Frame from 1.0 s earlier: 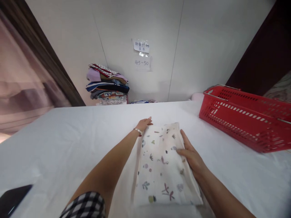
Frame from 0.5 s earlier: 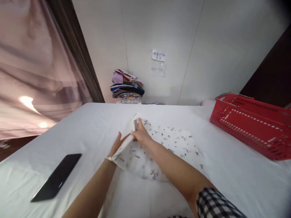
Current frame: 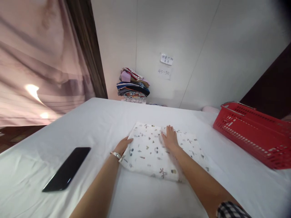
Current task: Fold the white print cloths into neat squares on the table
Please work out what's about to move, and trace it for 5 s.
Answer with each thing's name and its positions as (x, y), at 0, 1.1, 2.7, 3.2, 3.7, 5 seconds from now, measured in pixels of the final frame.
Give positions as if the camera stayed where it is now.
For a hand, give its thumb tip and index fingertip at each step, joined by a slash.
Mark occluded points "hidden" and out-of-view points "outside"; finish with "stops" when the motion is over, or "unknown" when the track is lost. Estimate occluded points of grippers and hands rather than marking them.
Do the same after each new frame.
white printed cloth: (163, 151) (161, 151) (187, 155) (189, 153) (188, 154) (182, 155)
left hand: (135, 140)/(136, 136) (132, 140)/(132, 135) (185, 153)/(179, 143) (194, 158)/(185, 148) (195, 165)/(188, 152) (179, 139)/(174, 131)
right hand: (162, 135)/(166, 128) (156, 135)/(160, 130) unknown

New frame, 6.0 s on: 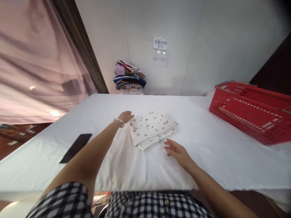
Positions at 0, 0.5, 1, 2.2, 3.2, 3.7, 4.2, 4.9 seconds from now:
white printed cloth: (163, 131) (153, 128) (154, 128) (148, 130) (145, 131) stops
right hand: (168, 151)/(167, 140) (174, 122)/(176, 119) (175, 124)/(174, 121) (170, 133)/(172, 127) (172, 137)/(171, 133) (171, 138)/(170, 134) (170, 139)/(169, 130) (166, 124)/(165, 123)

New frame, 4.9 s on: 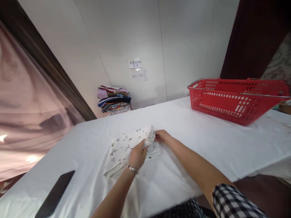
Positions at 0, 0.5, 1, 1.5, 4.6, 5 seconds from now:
left hand: (146, 146)/(147, 140) (151, 154)/(155, 146) (151, 154)/(155, 146) (153, 154)/(156, 148) (149, 134)/(147, 136) (151, 135)/(149, 137)
right hand: (153, 134)/(153, 134) (153, 137)/(150, 136) (152, 130)/(151, 126) (151, 128)/(149, 128) (152, 130)/(152, 130) (152, 130)/(152, 127)

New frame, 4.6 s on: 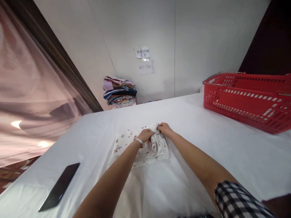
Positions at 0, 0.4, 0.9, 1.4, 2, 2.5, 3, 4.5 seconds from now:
left hand: (155, 133)/(153, 135) (157, 134)/(155, 136) (132, 135)/(130, 132) (126, 141)/(122, 136) (127, 141)/(121, 137) (128, 142)/(122, 137) (132, 133)/(128, 130) (152, 156)/(153, 148)
right hand: (158, 128)/(158, 128) (158, 129)/(158, 125) (158, 140)/(157, 132) (163, 140)/(163, 132) (159, 134)/(160, 123) (161, 130)/(162, 123) (158, 125)/(160, 119) (166, 144)/(166, 132)

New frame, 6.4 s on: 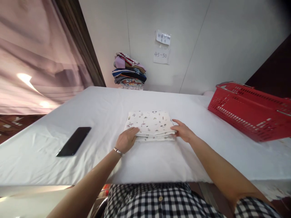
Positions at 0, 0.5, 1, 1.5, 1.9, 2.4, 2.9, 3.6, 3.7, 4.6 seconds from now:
left hand: (133, 136)/(139, 130) (132, 138)/(138, 131) (147, 132)/(153, 128) (147, 134)/(148, 130) (147, 134)/(148, 131) (147, 133)/(148, 130) (147, 135)/(149, 132) (122, 139)/(132, 134) (122, 141)/(132, 135) (140, 131)/(137, 124)
right hand: (171, 128)/(172, 121) (171, 131)/(174, 123) (172, 127)/(173, 119) (170, 129)/(170, 121) (168, 133)/(172, 123) (166, 133)/(170, 122) (167, 129)/(172, 119) (170, 133)/(177, 122) (170, 133)/(177, 122) (158, 124)/(161, 117)

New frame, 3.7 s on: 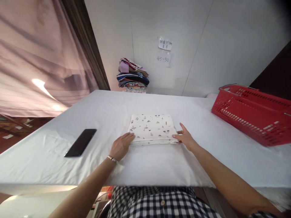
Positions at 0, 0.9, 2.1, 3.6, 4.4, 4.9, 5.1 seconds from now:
left hand: (126, 143)/(135, 137) (143, 133)/(140, 126) (130, 132)/(130, 133) (136, 133)/(136, 135) (134, 142)/(127, 136) (133, 142)/(129, 137) (134, 142)/(130, 137)
right hand: (172, 135)/(180, 124) (161, 127)/(164, 120) (173, 132)/(176, 126) (175, 133)/(177, 128) (156, 137)/(157, 129) (149, 145)/(148, 134) (147, 142)/(146, 133)

